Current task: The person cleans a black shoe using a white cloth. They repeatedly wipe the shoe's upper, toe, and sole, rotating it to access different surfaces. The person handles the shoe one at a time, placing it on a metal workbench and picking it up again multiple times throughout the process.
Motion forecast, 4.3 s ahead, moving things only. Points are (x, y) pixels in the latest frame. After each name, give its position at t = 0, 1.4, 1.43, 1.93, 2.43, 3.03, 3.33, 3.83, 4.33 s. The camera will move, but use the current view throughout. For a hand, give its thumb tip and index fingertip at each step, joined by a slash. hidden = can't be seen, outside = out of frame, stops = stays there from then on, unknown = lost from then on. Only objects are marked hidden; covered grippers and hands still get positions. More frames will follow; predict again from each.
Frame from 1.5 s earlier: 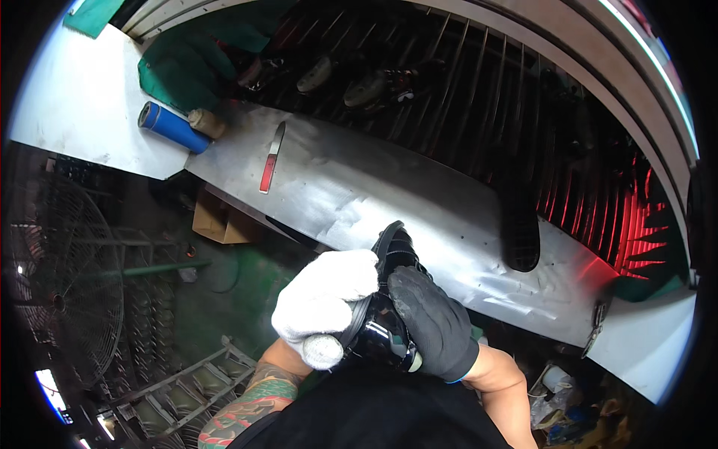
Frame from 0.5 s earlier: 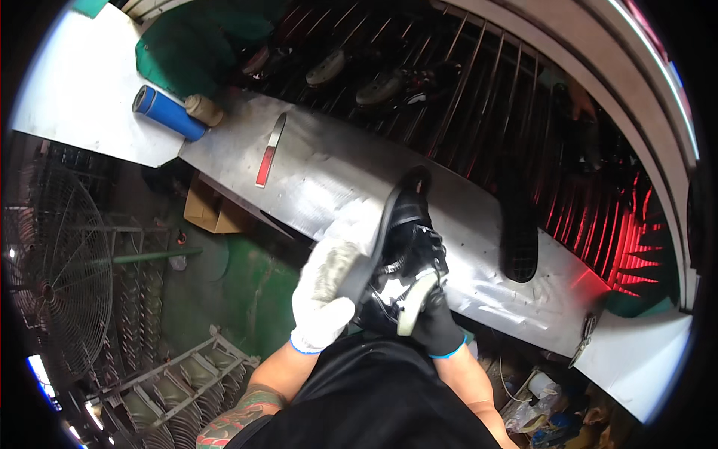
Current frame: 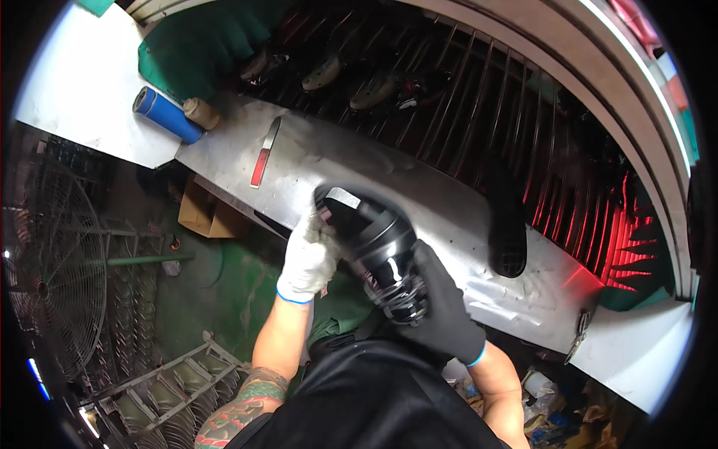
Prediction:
black lace-up dress shoe: (376, 253) (391, 272) (391, 273) (415, 260) (420, 290) (388, 273) (469, 165) hidden hidden
left hand: (326, 236)/(337, 202) (332, 181)/(362, 157) (331, 182)/(359, 157) (384, 333)/(355, 286) (405, 334)/(386, 286) (358, 235)/(372, 208) (357, 224)/(354, 200) (371, 238)/(375, 228) (369, 235)/(374, 222)
right hand: (396, 316)/(413, 247) (408, 356)/(398, 282) (408, 354)/(398, 279) (445, 231)/(433, 193) (448, 213)/(413, 205) (427, 311)/(412, 229) (467, 195)/(476, 148) (506, 105)/(515, 77) (493, 105)/(496, 85)

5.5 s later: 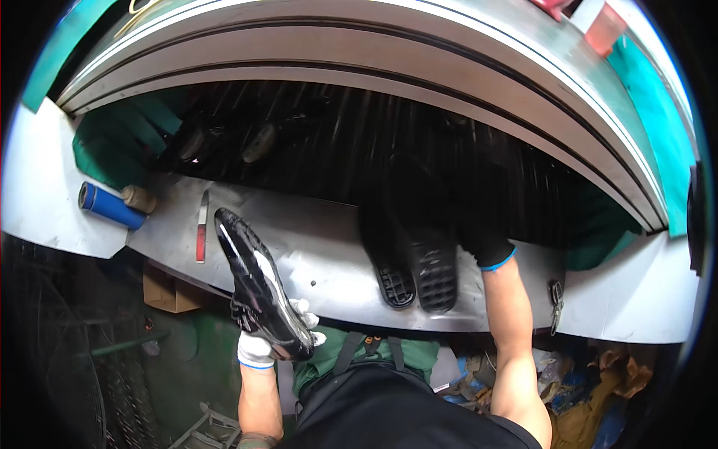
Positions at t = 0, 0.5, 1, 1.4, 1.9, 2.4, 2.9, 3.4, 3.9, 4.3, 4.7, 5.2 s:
black lace-up dress shoe: (260, 286) (256, 307) (336, 295) (336, 298) (335, 301) (328, 312) (283, 293) (296, 292) (333, 303) (331, 316) (318, 311) (325, 289)
black rubber shoe sole: (424, 236) (341, 249) (355, 238) (353, 243) (348, 248) (346, 256) (310, 276) (328, 273) (316, 287) (316, 287) (300, 294) (305, 274)
left hand: (250, 311)/(291, 297) (300, 354)/(269, 309) (338, 342)/(307, 305) (336, 339)/(311, 308) (331, 338)/(310, 316) (333, 353)/(301, 314) (299, 362)/(285, 309) (314, 359)/(286, 312) (308, 348)/(302, 329) (324, 342)/(309, 290) (303, 288)/(293, 261) (310, 328)/(267, 288)
right hand: (444, 203)/(438, 190) (362, 212)/(356, 191) (362, 305)/(360, 222) (363, 309)/(348, 232) (361, 314)/(346, 238) (365, 324)/(326, 233) (314, 331)/(309, 253) (334, 341)/(324, 262) (334, 310)/(333, 261) (344, 327)/(320, 288) (320, 332)/(326, 259) (385, 231)/(372, 220)

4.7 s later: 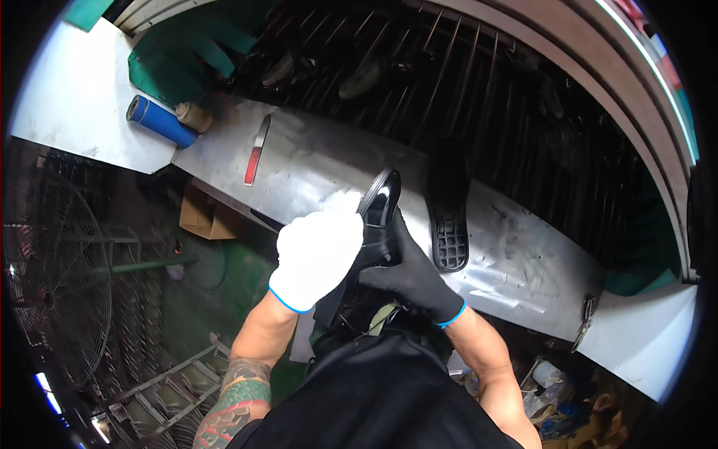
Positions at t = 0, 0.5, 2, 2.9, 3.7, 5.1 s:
black lace-up dress shoe: (368, 253) (384, 228) (389, 248) (360, 254) (357, 262) hidden
black rubber shoe sole: (353, 230) (366, 208) (355, 240) (333, 248) (352, 217) hidden
left hand: (359, 223)/(356, 191) (357, 268)/(324, 211) (378, 279)/(375, 169) (307, 305)/(319, 266) (308, 214)/(362, 195) (360, 225)/(364, 217)
right hand: (363, 277)/(387, 201) (456, 185)/(444, 172) (384, 287)/(397, 223) (375, 276)/(349, 235) (381, 321)/(393, 258) (487, 75)/(492, 65)

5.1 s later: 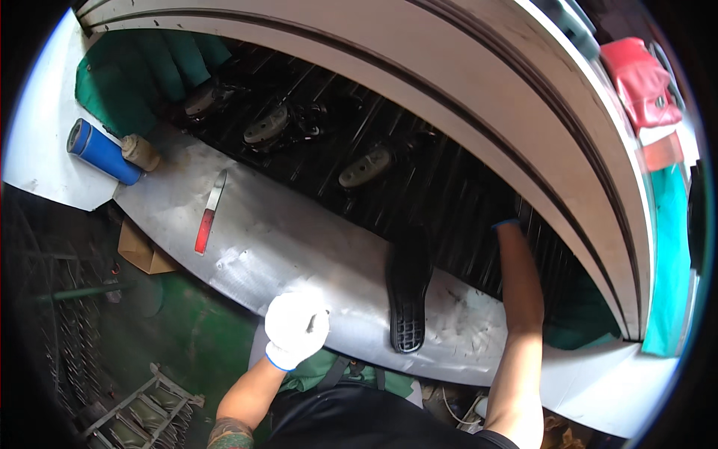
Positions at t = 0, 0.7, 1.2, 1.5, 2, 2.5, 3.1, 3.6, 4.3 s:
black lace-up dress shoe: (384, 161) (384, 161) (399, 164) (406, 229) (247, 378) (321, 357) (288, 373) (359, 381) (360, 379)
black rubber shoe sole: (408, 288) (408, 288) (408, 288) (408, 288) (348, 295) (369, 298) (354, 277) (372, 301) (367, 299)
left hand: (317, 309)/(322, 305) (324, 310)/(327, 308) (359, 195)/(362, 147) (357, 211)/(370, 184) (240, 379)/(268, 331) (315, 368)/(268, 327) (308, 375)/(241, 338) (317, 365)/(292, 333) (320, 364)/(296, 335)
right hand: (459, 151)/(464, 137) (443, 132)/(447, 119) (462, 355)/(460, 348) (429, 266)/(434, 240) (381, 241)/(362, 228) (388, 308)/(386, 255) (394, 245)/(395, 221) (370, 365)/(387, 293) (363, 362)/(373, 297)

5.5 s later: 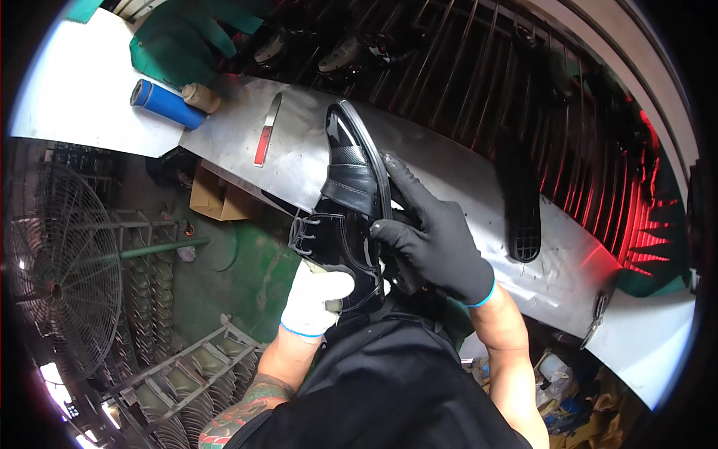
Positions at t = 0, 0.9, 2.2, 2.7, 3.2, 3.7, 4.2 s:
black lace-up dress shoe: (348, 213) (374, 205) (380, 245) (443, 212) (420, 205) (427, 197) (424, 231)
black rubber shoe sole: (379, 191) (408, 203) (358, 213) (424, 195) (382, 193) (398, 166) (404, 203)
left hand: (348, 282)/(357, 229) (367, 277)/(334, 211) (385, 265)/(319, 169) (381, 261)/(375, 214) (389, 250)/(382, 138) (380, 175)/(391, 97) (397, 243)/(411, 136)
right hand: (377, 232)/(388, 155) (405, 291)/(395, 181) (390, 254)/(396, 210) (476, 194)/(480, 163) (409, 259)/(417, 153) (426, 225)/(451, 137) (400, 272)/(432, 174)

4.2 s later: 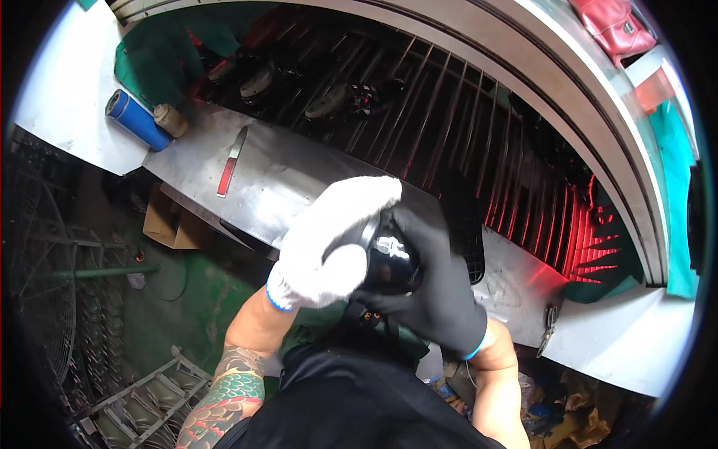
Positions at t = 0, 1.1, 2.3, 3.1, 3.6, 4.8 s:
black lace-up dress shoe: (384, 256) (346, 266) (348, 267) (364, 276) (374, 280) hidden
black rubber shoe sole: (365, 233) (321, 262) (319, 265) (338, 275) (348, 280) hidden
left hand: (364, 265)/(376, 178) (320, 315)/(304, 246) (306, 231)/(312, 189) (352, 283)/(352, 216) (318, 205)/(322, 191) (340, 248)/(337, 252)
right hand: (361, 294)/(390, 209) (352, 305)/(355, 257) (361, 331)/(370, 268) (381, 321)/(390, 260) (393, 316)/(368, 292) (440, 95)/(448, 82)

